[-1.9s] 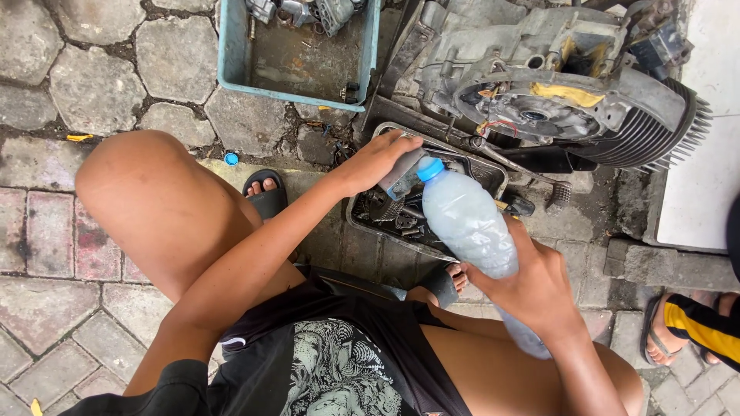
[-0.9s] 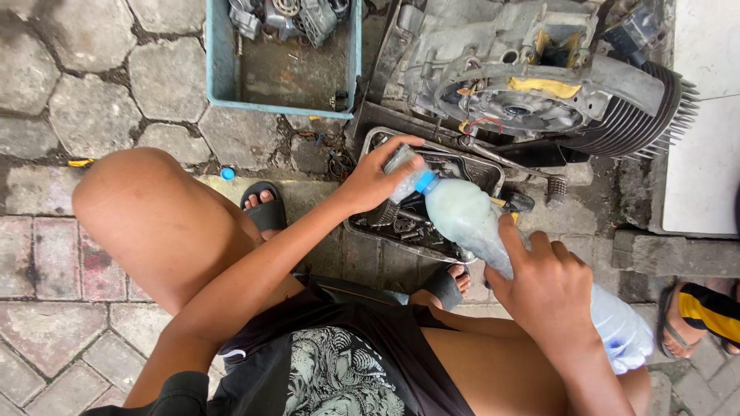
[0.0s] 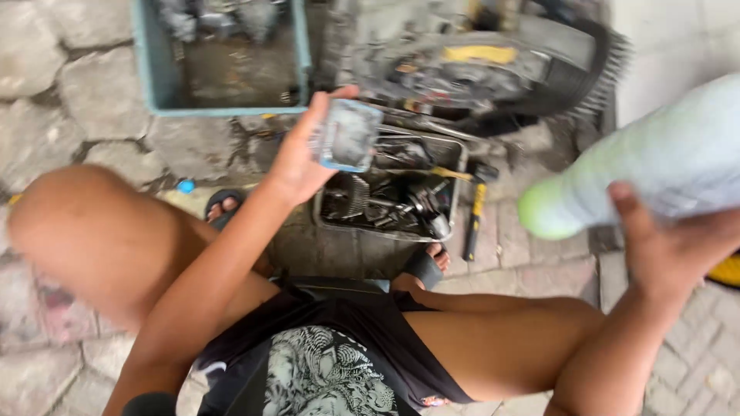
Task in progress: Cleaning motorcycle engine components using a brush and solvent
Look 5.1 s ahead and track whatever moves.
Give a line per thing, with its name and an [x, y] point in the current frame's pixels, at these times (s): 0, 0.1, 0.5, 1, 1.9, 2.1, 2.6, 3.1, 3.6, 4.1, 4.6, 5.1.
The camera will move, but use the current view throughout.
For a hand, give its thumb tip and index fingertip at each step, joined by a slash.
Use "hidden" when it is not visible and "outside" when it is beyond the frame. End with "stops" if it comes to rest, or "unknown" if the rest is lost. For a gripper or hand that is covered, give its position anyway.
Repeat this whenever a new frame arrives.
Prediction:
clear plastic bottle with blue cap: [659, 156] [694, 164] [624, 124] [549, 130] stops
square metal engine cover with blue edge: [348, 135] [347, 129] [339, 120] [327, 131] [334, 124] [330, 126] [336, 135] [353, 156] [369, 168] [372, 167] [367, 171] [371, 163]
wooden paintbrush with black tip: [453, 174] [453, 174] [453, 174] [453, 174] [456, 169] [453, 183] [461, 191] [387, 203] [386, 209] [410, 193] [411, 207] [384, 209]
left hand: [326, 97]/[359, 95] [325, 90]/[365, 95] [311, 87]/[344, 86] [309, 97]/[323, 97] [311, 87]/[328, 91] [308, 89]/[328, 94] [315, 88]/[351, 94] [348, 116]/[374, 118] [370, 135]/[388, 131] [365, 128]/[390, 131] [359, 130]/[396, 141] [365, 121]/[383, 131]
right hand: [624, 174]/[701, 144] [678, 164]/outside [576, 118]/[653, 134] [514, 142]/[550, 136] [458, 177]/[457, 171] [453, 187]/[454, 182] [459, 194]/[462, 186] [406, 219]/[410, 213] [383, 223]/[376, 208] [398, 209]/[390, 196] [400, 218]/[390, 210] [378, 226]/[373, 213]

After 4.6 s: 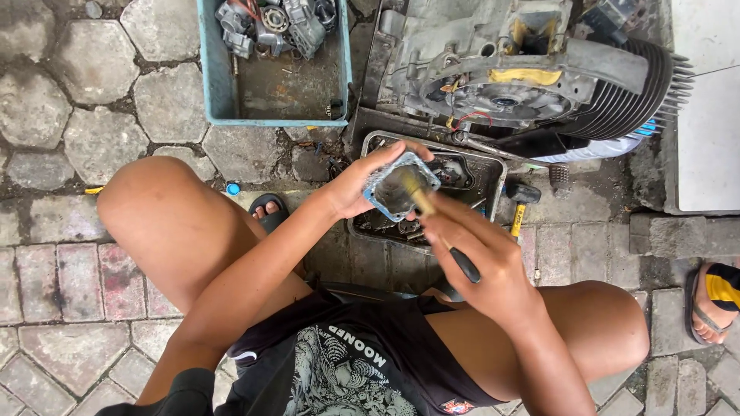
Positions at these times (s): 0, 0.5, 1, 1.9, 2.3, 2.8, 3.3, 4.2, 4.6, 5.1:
wooden paintbrush with black tip: [441, 228] [415, 226] [424, 229] [425, 233] [425, 234] [426, 230] [421, 234] [431, 224] [416, 234] [418, 241]
left hand: [397, 145]/[432, 157] [402, 136]/[420, 146] [404, 147]/[415, 145] [402, 155]/[415, 147] [399, 163]/[422, 149] [393, 153]/[412, 145] [389, 148]/[417, 154] [389, 142]/[426, 158] [388, 144]/[423, 155] [408, 157]/[424, 161]
right hand: [431, 235]/[422, 226] [408, 241]/[404, 227] [423, 236]/[415, 229] [425, 234]/[412, 227] [417, 232]/[405, 229] [427, 233]/[416, 228] [423, 242]/[413, 236] [450, 224]/[437, 216] [418, 237]/[408, 228] [421, 230]/[415, 206]

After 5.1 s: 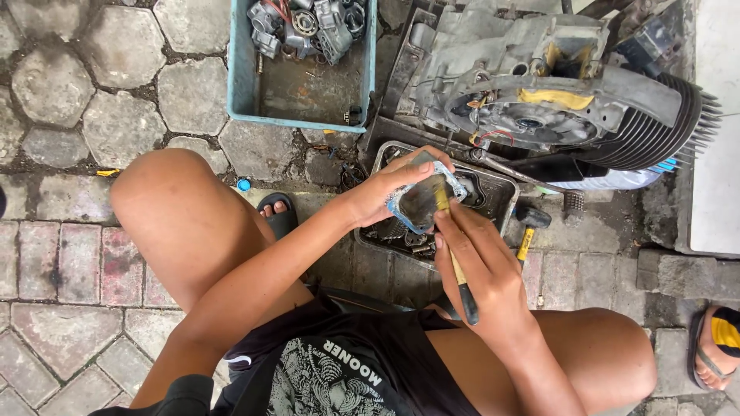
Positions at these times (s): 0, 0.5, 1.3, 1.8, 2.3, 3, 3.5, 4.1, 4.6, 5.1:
square metal engine cover with blue edge: [424, 194] [425, 189] [423, 176] [416, 168] [430, 192] [420, 187] [423, 191] [403, 194] [383, 216] [412, 211]
wooden paintbrush with black tip: [454, 250] [469, 242] [468, 237] [495, 244] [499, 231] [495, 252] [498, 265] [507, 247] [513, 257] [528, 240]
left hand: [432, 167]/[445, 172] [434, 167]/[455, 160] [436, 163]/[446, 151] [407, 157]/[438, 135] [435, 199]/[453, 144] [412, 177]/[443, 148] [411, 186]/[448, 164] [383, 160]/[421, 174] [375, 184]/[398, 205] [406, 235]/[444, 191]
right hand: [440, 241]/[437, 216] [454, 228]/[448, 214] [459, 228]/[449, 215] [499, 241]/[493, 235] [491, 223]/[480, 217] [487, 244]/[473, 232] [483, 257]/[467, 247] [510, 246]/[496, 243] [514, 257]/[504, 247] [526, 230]/[512, 232]

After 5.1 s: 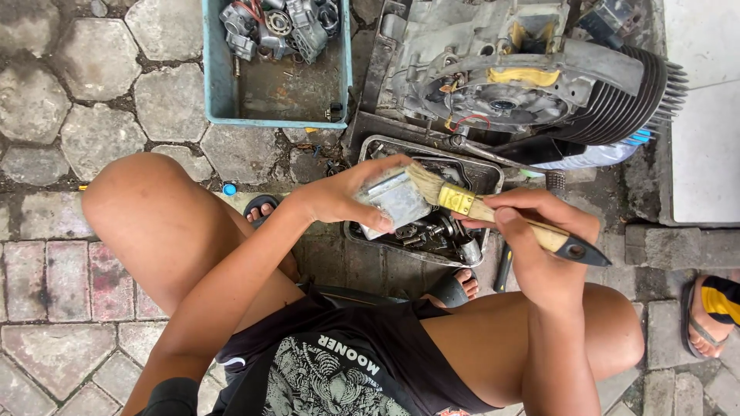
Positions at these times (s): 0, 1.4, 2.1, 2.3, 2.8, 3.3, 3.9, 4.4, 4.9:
square metal engine cover with blue edge: [393, 200] [391, 187] [383, 180] [379, 175] [391, 171] [394, 164] [394, 161] [390, 159] [388, 155]
wooden paintbrush with black tip: [504, 217] [466, 228] [455, 221] [442, 226] [420, 224] [424, 215] [434, 220] [451, 215] [449, 221]
left hand: [388, 224]/[423, 179] [377, 153]/[402, 154] [374, 141]/[374, 139] [362, 142]/[366, 141] [373, 144]/[385, 155] [380, 143]/[389, 151] [380, 137]/[394, 146] [373, 127]/[390, 135] [371, 124]/[384, 127]
right hand: [502, 208]/[489, 211] [458, 218]/[446, 225] [448, 213]/[429, 208] [434, 218]/[420, 220] [407, 224]/[393, 218] [413, 219]/[400, 206] [424, 223]/[412, 211] [439, 212]/[428, 209] [434, 216]/[420, 214]

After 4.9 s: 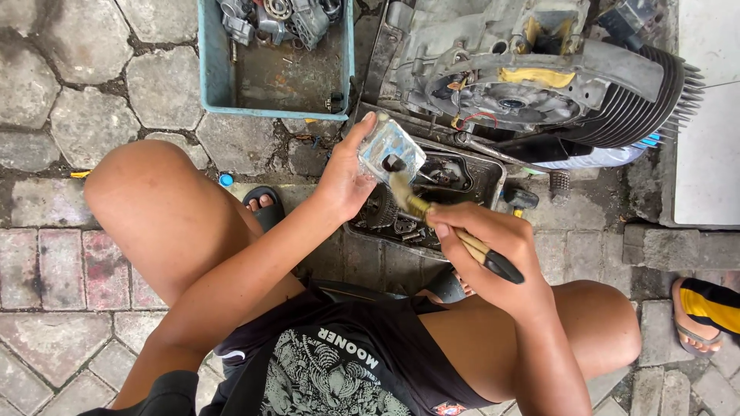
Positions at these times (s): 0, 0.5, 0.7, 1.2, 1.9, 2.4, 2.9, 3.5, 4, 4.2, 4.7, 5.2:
square metal engine cover with blue edge: [392, 154] [398, 152] [398, 150] [396, 151] [393, 148] [395, 146] [393, 157] [403, 175] [403, 179] [404, 176] [403, 177] [398, 173]
wooden paintbrush with black tip: [456, 230] [456, 220] [464, 226] [442, 233] [438, 232] [430, 230] [443, 226] [474, 207] [478, 207] [478, 204] [475, 201] [469, 221]
left hand: [376, 123]/[388, 124] [380, 120]/[394, 126] [383, 118]/[394, 128] [401, 127]/[407, 139] [384, 119]/[394, 127] [385, 121]/[381, 133] [395, 124]/[394, 133] [385, 139]/[399, 139] [386, 142]/[396, 150] [388, 140]/[394, 155] [390, 140]/[390, 173] [387, 141]/[386, 194]
right hand: [440, 224]/[426, 222] [449, 215]/[436, 209] [454, 217]/[445, 211] [433, 225]/[419, 223] [425, 230]/[413, 219] [423, 230]/[410, 226] [425, 227]/[417, 218] [466, 196]/[455, 194] [470, 198]/[457, 194] [476, 195]/[460, 187] [473, 193]/[456, 187] [457, 216]/[446, 212]

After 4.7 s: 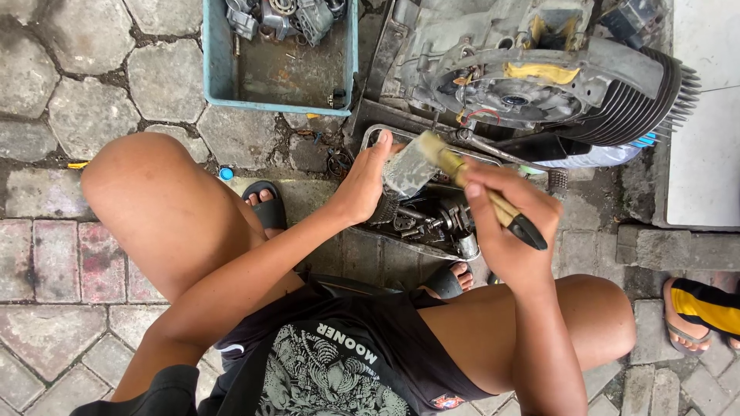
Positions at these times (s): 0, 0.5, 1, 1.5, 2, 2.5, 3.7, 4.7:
square metal engine cover with blue edge: [409, 168] [405, 163] [403, 164] [381, 183] [376, 183] [375, 189] [379, 178] [364, 141]
wooden paintbrush with black tip: [482, 191] [476, 210] [492, 192] [492, 201] [482, 200] [488, 198] [497, 219] [438, 244]
left hand: [398, 130]/[397, 164] [395, 131]/[392, 184] [394, 138]/[411, 157] [366, 102]/[389, 150] [357, 104]/[403, 151] [367, 107]/[413, 159] [366, 103]/[397, 152] [325, 104]/[360, 108]
right hand: [480, 183]/[464, 176] [464, 205]/[453, 202] [487, 187]/[475, 185] [491, 197]/[481, 193] [481, 199]/[468, 193] [504, 200]/[492, 192] [490, 219]/[476, 213] [432, 251]/[417, 244]

